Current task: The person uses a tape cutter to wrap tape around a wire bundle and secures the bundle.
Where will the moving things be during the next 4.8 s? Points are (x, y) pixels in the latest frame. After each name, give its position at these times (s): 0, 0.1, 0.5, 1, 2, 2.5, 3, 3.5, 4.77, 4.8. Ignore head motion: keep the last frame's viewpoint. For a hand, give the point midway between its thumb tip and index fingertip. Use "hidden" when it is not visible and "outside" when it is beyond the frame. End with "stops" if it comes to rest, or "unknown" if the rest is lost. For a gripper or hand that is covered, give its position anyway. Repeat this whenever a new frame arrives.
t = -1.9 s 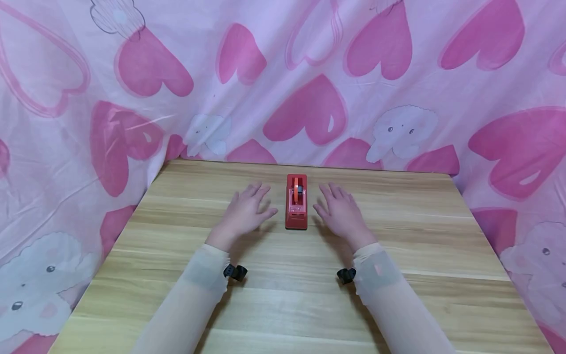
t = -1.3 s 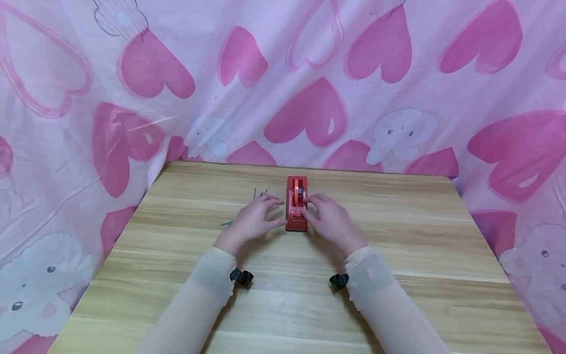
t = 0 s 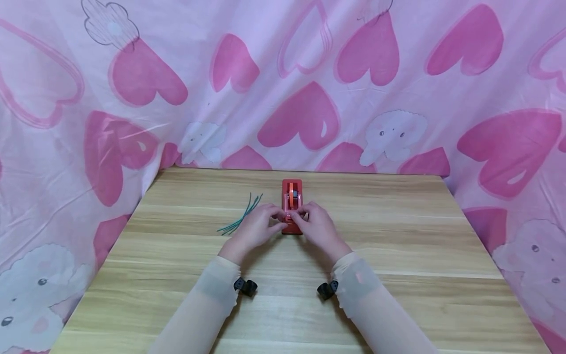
clear tape strip: hidden hidden hidden hidden hidden (293, 217) (292, 222) (293, 226) stops
right hand: (292, 216) (292, 216) (291, 215) (291, 215) (292, 215) (294, 223) (292, 228) (293, 234) (292, 242) (292, 242)

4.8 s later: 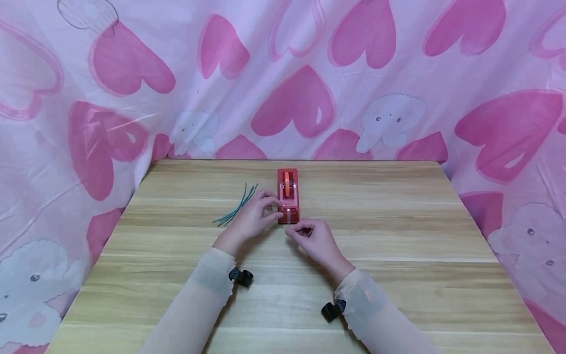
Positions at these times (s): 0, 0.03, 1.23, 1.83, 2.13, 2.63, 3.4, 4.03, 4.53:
left hand: (283, 212) (283, 212) (238, 206) (238, 212) (238, 213) (239, 218) (235, 212) stops

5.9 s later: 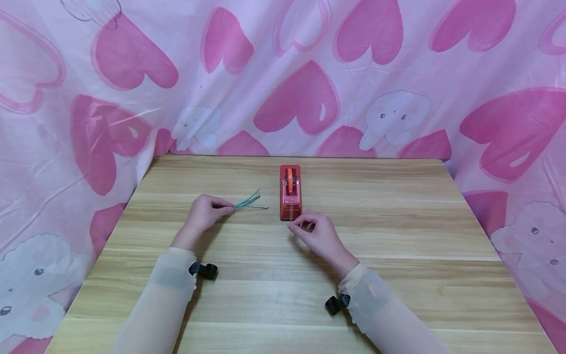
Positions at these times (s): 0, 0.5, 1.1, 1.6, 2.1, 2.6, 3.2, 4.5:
green wire bundle: (233, 207) (237, 211) (250, 222) (264, 226) (282, 221) (289, 218) stops
left hand: (232, 208) (237, 214) (248, 224) (264, 227) (282, 222) (288, 218) stops
right hand: (290, 227) (291, 226) (291, 224) (290, 224) (289, 224) (290, 225) (291, 226) (296, 208)

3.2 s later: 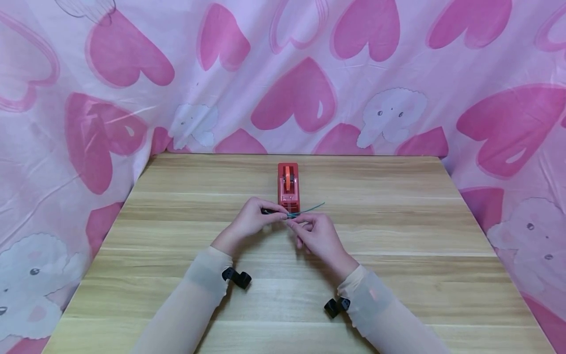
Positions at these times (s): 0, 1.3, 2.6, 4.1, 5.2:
right hand: (288, 224) (293, 206) (292, 217) (292, 218) (295, 214)

